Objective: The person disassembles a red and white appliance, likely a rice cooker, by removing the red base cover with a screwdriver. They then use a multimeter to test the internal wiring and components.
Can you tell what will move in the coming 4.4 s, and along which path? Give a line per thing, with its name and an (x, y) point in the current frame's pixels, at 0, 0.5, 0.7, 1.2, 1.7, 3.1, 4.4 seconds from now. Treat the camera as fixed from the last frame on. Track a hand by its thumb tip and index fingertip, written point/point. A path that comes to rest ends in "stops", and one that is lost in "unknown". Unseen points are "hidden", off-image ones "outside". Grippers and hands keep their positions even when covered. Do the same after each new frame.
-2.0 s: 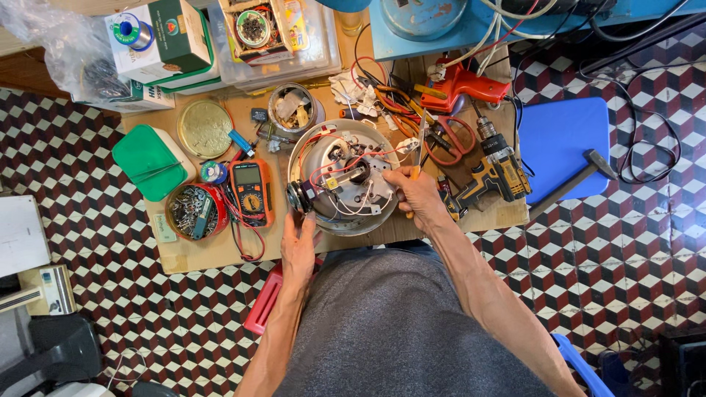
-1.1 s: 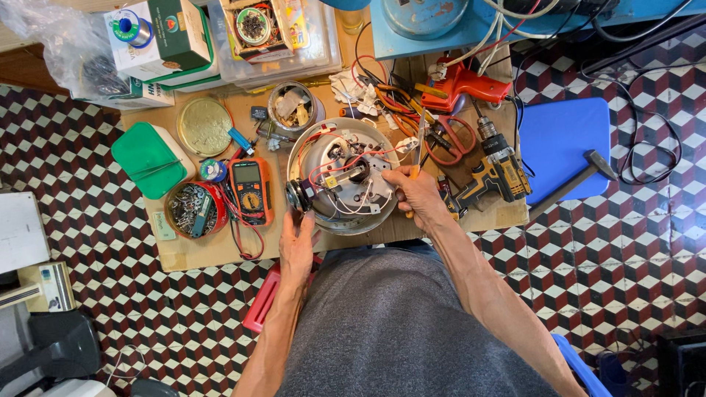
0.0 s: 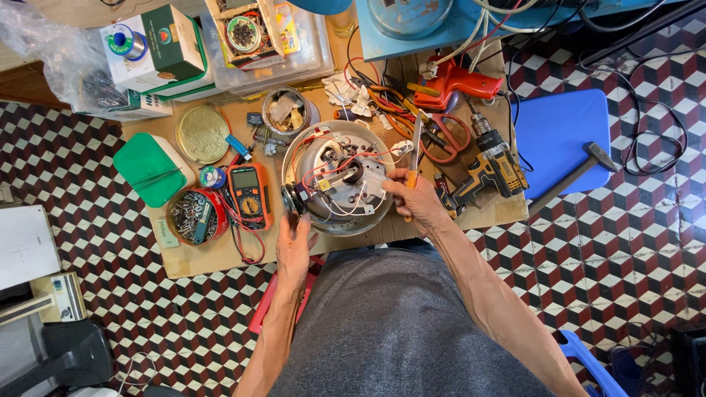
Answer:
red and white rice cooker with exposed wiring: (339, 179) (339, 180) (339, 180) (340, 179) (341, 180) (325, 187) (335, 164)
orange-handled knife: (414, 167) (412, 169) (414, 171) (416, 235) (375, 256) (432, 186) hidden
left hand: (304, 217)/(296, 204) (305, 217)/(295, 202) (305, 218)/(297, 203) (306, 219)/(299, 205) (307, 218)/(297, 205) (262, 164)/(266, 148) (295, 143)/(298, 130)
right hand: (385, 184)/(387, 181) (380, 182)/(386, 181) (380, 180)/(392, 179) (402, 226)/(400, 223) (378, 246)/(382, 239) (424, 205)/(438, 200) (369, 159)/(371, 145)

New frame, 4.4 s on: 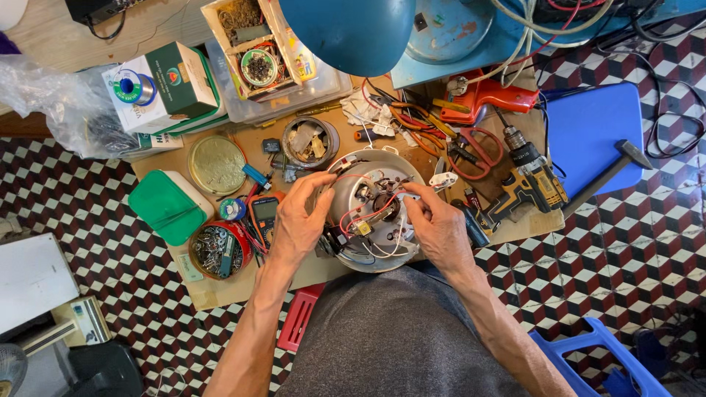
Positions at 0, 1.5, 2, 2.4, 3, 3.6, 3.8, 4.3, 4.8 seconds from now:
left hand: (331, 195)/(331, 179) (358, 210)/(356, 201) (356, 208)/(357, 199) (257, 228)/(268, 220) (275, 301)/(283, 295) (279, 261)/(272, 258) (282, 250)/(274, 248) (280, 242)/(273, 242) (282, 236)/(279, 235)
right hand: (407, 203)/(406, 186) (410, 207)/(407, 199) (441, 228)/(437, 221) (474, 235)/(472, 218) (368, 254)/(363, 250) (402, 265)/(396, 254) (395, 269)/(389, 256) (395, 265)/(390, 254) (397, 260)/(393, 249)

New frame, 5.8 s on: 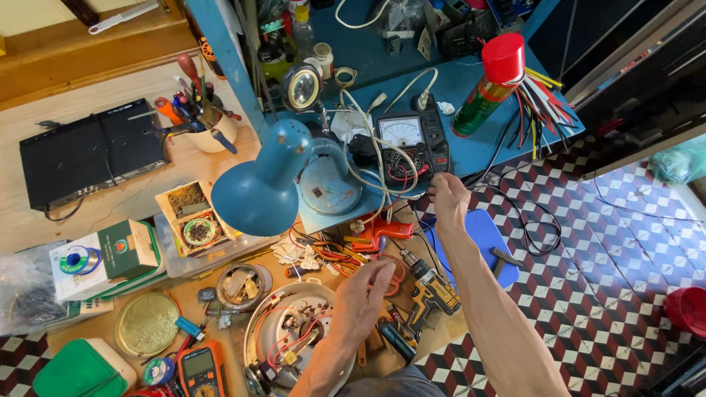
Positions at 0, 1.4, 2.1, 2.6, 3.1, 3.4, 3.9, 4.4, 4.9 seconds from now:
black analog multimeter: (405, 151) (427, 165) (435, 206) (370, 218) (333, 231) (358, 223) (352, 218) (362, 216) (321, 221)
left hand: (387, 270)/(389, 263) (382, 275)/(386, 271) (444, 237)/(424, 222) (397, 244)/(378, 227) (350, 249)/(325, 232) (357, 246)/(333, 224) (362, 234)/(359, 219) (371, 240)/(366, 221) (342, 252)/(344, 233)
right hand: (438, 178)/(434, 176) (442, 188)/(445, 191) (460, 237)/(442, 220) (427, 230)/(394, 198) (381, 262)/(367, 250) (380, 263)/(379, 253) (399, 300)/(388, 285) (390, 264)/(384, 243) (398, 216)/(397, 223)

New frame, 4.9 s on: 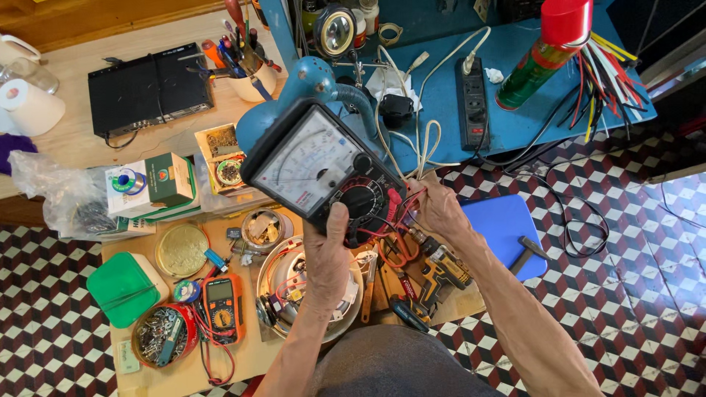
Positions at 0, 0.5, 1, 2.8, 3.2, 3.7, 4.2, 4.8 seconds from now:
black analog multimeter: (322, 173) (246, 194) (189, 187) outside (118, 396) (106, 309) (108, 294) (108, 271)
metal tweezers: (129, 294) (129, 294) (129, 294) (129, 294) (129, 294) (129, 277) (189, 253) (209, 242)
red test probe with lead: (410, 204) (418, 189) (335, 182) hidden hidden hidden hidden hidden
left hand: (339, 208)/(346, 191) (274, 241)/(276, 215) (184, 240)/(223, 194) outside outside (72, 332)/(95, 324) (73, 311)/(101, 305) (96, 284)/(106, 287)
right hand: (416, 186)/(415, 194) (401, 143)/(401, 175) (327, 165)/(344, 162) unknown

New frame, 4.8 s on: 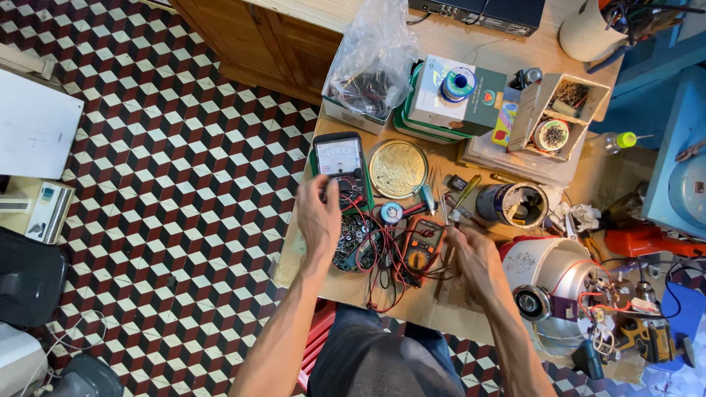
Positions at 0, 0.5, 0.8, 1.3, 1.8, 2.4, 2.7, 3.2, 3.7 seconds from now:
red test probe with lead: hidden (479, 361) outside outside outside outside outside outside (588, 382)
black test probe with lead: hidden (444, 370) (570, 347) outside (542, 382) (619, 390) (642, 390) (570, 363) (571, 365)
left hand: (342, 187)/(334, 188) (430, 339)/(495, 368) (320, 382)/outside outside outside/(543, 370) outside outside (574, 377)/(567, 351) (572, 380)/(566, 352)
right hand: (455, 230)/(452, 244) (477, 382)/(471, 377) outside/(529, 396) outside outside outside outside (630, 379)/(597, 346) (598, 358)/(572, 339)

